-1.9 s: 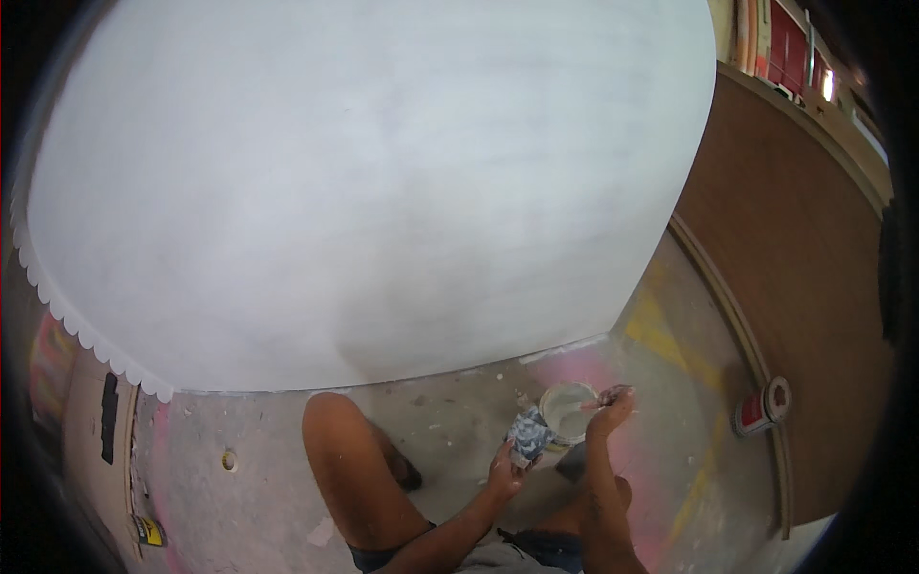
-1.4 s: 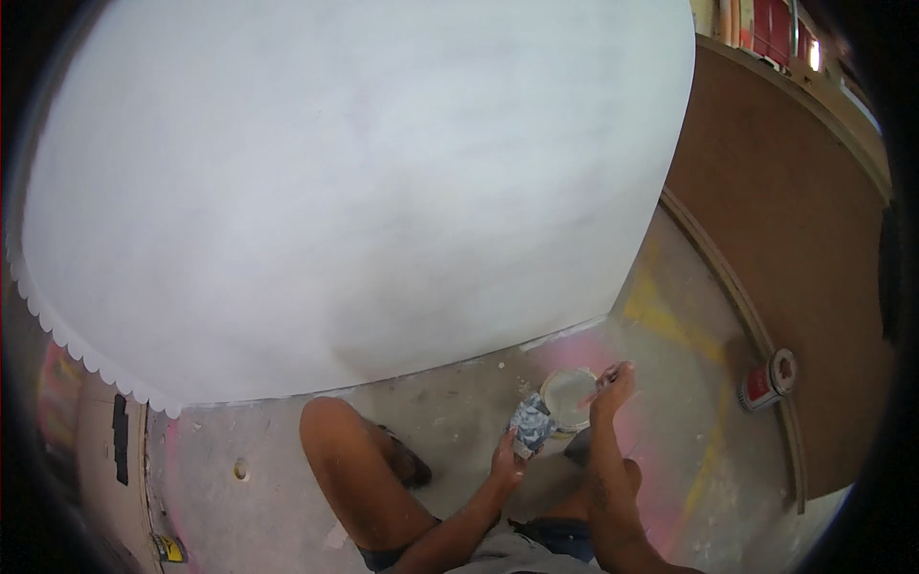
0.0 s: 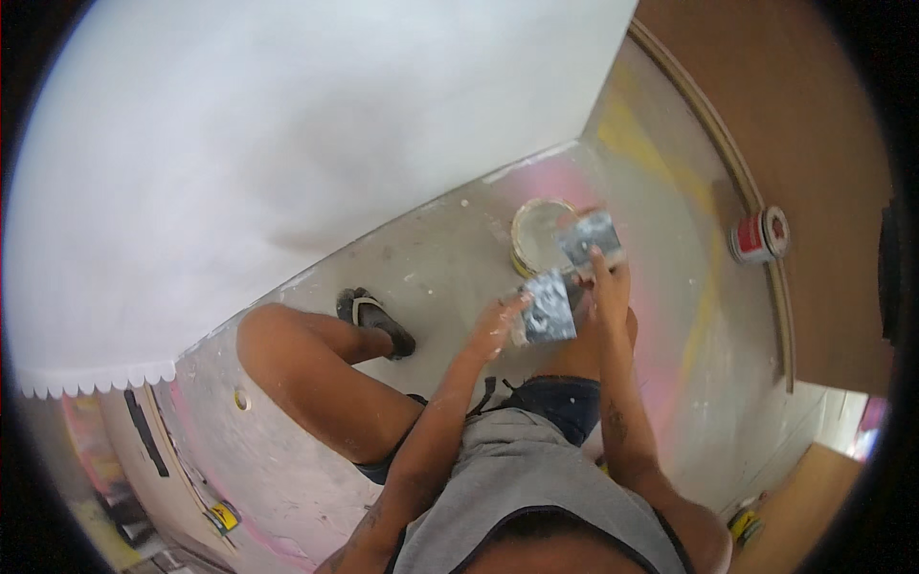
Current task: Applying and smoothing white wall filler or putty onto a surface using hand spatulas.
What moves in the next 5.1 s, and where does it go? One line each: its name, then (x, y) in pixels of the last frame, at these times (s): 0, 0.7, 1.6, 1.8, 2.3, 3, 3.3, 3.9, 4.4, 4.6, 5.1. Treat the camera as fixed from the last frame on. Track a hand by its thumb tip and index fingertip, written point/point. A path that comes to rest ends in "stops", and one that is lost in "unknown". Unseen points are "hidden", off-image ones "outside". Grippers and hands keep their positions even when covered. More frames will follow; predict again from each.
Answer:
putty-smeared metal spatula: (544, 309) (525, 310) (494, 271) (535, 253) (555, 275) (422, 315) (354, 309) (415, 278) (378, 164) (360, 160) (334, 236)
putty-smeared metal spatula: (590, 241) (533, 236) (551, 228) (580, 272) (644, 224) (542, 311) (449, 281) (520, 399) (501, 209) (425, 214) hidden
left hand: (519, 321)/(528, 299) (514, 330)/(509, 311) (470, 271)/(478, 265) (506, 241)/(525, 238) (512, 264)/(543, 239) (406, 334)/(410, 284) (319, 317)/(348, 276) (353, 250)/(398, 231) (365, 220)/(373, 156) (355, 225)/(337, 163) (335, 259)/(347, 210)
right hand: (597, 252)/(588, 254) (537, 239)/(542, 235) (560, 236)/(557, 228) (601, 296)/(594, 274) (649, 257)/(642, 238) (558, 330)/(569, 291) (451, 309)/(420, 268) (529, 340)/(492, 299) (534, 213)/(517, 211) (462, 202)/(448, 200) unknown

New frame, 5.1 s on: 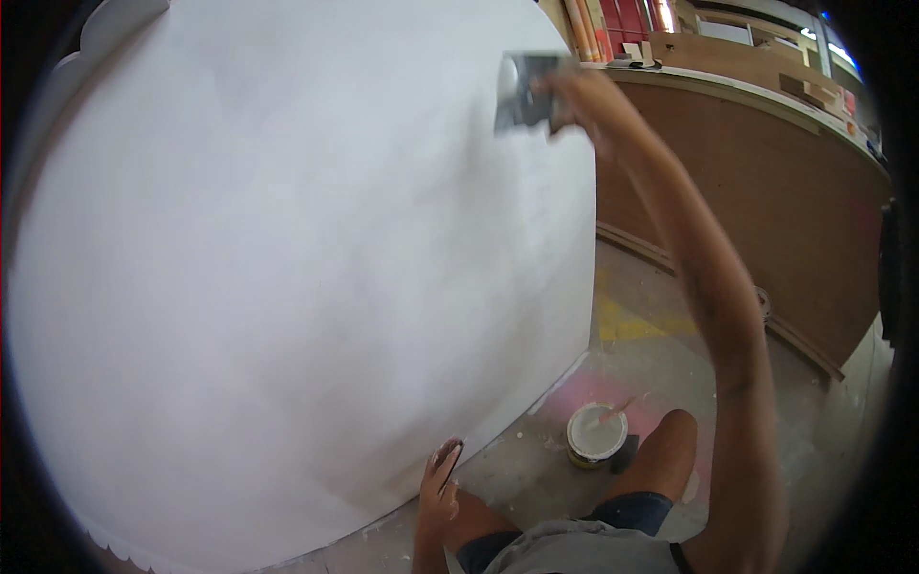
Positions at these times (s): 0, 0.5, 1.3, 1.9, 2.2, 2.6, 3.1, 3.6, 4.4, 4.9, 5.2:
putty-smeared metal spatula: (449, 466) (431, 487) (436, 483) (432, 481) (437, 488) (450, 489) (454, 481) (446, 476) (450, 487) stops
putty-smeared metal spatula: (531, 93) (453, 18) outside (186, 26) outside outside outside outside outside outside outside
left hand: (452, 481)/(457, 448) (436, 499)/(433, 470) (442, 497)/(440, 469) (436, 498)/(433, 470) (445, 503)/(437, 478) (454, 506)/(450, 481) (455, 502)/(450, 477) (449, 495)/(445, 466) (456, 505)/(446, 481) (457, 514)/(447, 491) (448, 510)/(442, 491)
right hand: (533, 86)/(531, 92) outside outside (208, 5)/(221, 5) outside outside outside outside outside outside outside

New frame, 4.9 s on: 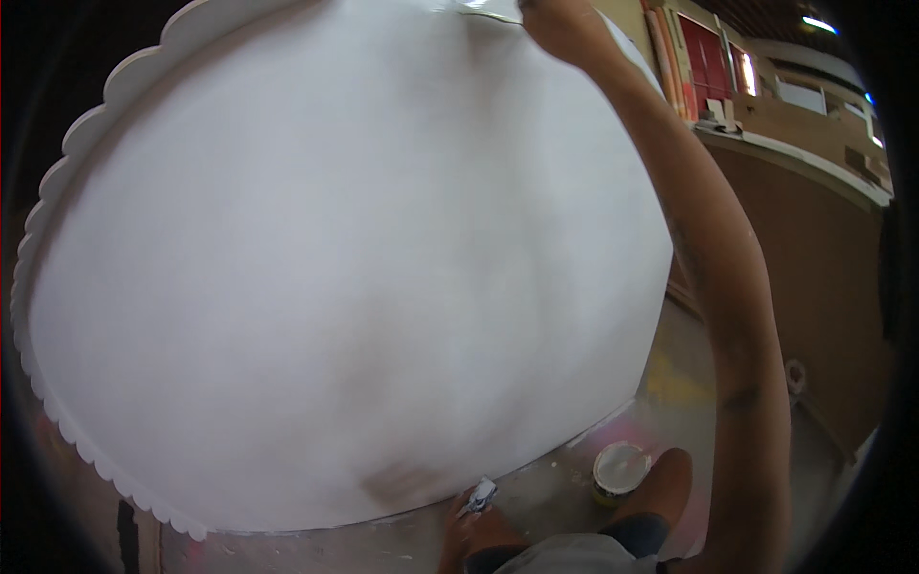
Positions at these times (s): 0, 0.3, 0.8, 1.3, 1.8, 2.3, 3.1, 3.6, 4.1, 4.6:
putty-smeared metal spatula: (478, 497) (479, 493) (487, 484) (482, 475) (471, 464) (533, 408) (535, 424) (488, 468) (480, 469) (476, 447)
putty-smeared metal spatula: (520, 7) (653, 57) (579, 47) (502, 41) (376, 53) (563, 380) (640, 239) (638, 83) (528, 69) (328, 95)
left hand: (480, 514)/(478, 491) (472, 510)/(472, 491) (479, 501)/(477, 485) (478, 493)/(477, 473) (465, 479)/(462, 465) (493, 421)/(492, 394) (531, 448)/(559, 421) (489, 483)/(496, 453) (484, 482)/(488, 452) (473, 462)/(465, 435)
right hand: (540, 1)/outside (644, 47)/(637, 39) (578, 23)/(579, 31) (385, 10)/(395, 12) (408, 76)/(405, 61) (555, 417)/(543, 394) (652, 236)/(647, 225) (631, 81)/(633, 85) (456, 37)/(466, 39) (362, 117)/(367, 110)

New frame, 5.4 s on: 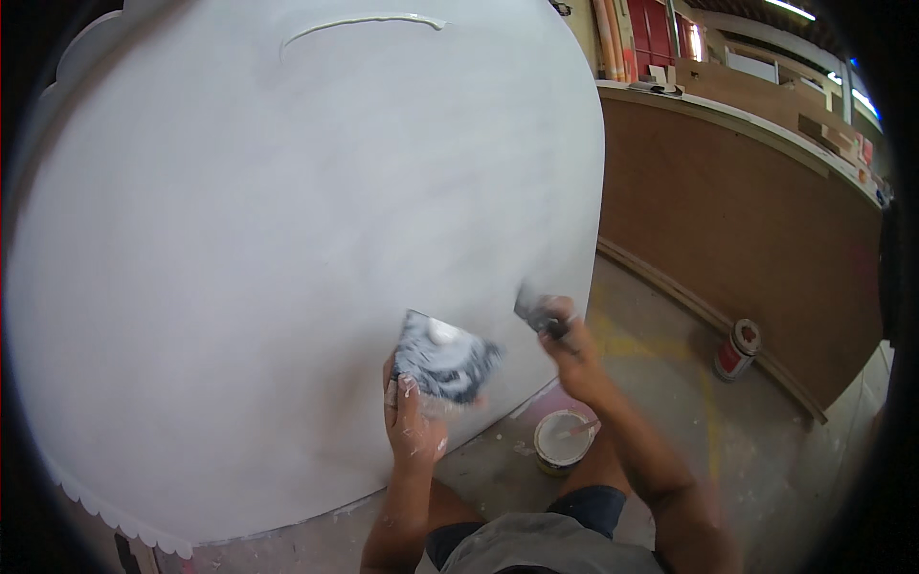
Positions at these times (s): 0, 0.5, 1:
putty-smeared metal spatula: (441, 360) (461, 386) (398, 449)
putty-smeared metal spatula: (541, 313) (556, 160) (517, 15)
left hand: (417, 380)/(428, 349) (443, 414)/(478, 382) (401, 468)/(407, 439)
right hand: (540, 339)/(535, 304) (564, 166)/(555, 156) (536, 20)/(544, 20)

